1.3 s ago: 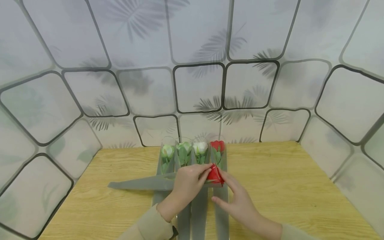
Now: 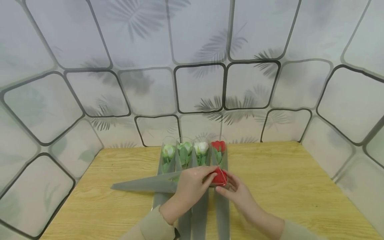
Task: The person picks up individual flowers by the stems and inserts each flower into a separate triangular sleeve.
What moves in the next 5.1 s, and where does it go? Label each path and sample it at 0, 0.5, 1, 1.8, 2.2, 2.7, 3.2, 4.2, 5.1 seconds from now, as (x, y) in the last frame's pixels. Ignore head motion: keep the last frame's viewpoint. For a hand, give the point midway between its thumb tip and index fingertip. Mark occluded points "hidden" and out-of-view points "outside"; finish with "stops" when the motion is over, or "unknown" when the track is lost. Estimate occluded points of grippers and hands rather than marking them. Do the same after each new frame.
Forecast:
red rose in a grey triangular sleeve: (176, 181) (179, 182) (183, 183) (189, 187) (192, 187) (201, 185) (211, 186) (226, 184) (238, 179)
left hand: (217, 171) (209, 171) (191, 178) (178, 190) (180, 191) (193, 187) (211, 190) (220, 188) (232, 185)
right hand: (219, 177) (222, 176) (226, 176) (233, 176) (235, 174) (227, 182) (226, 182) (242, 168) (246, 161)

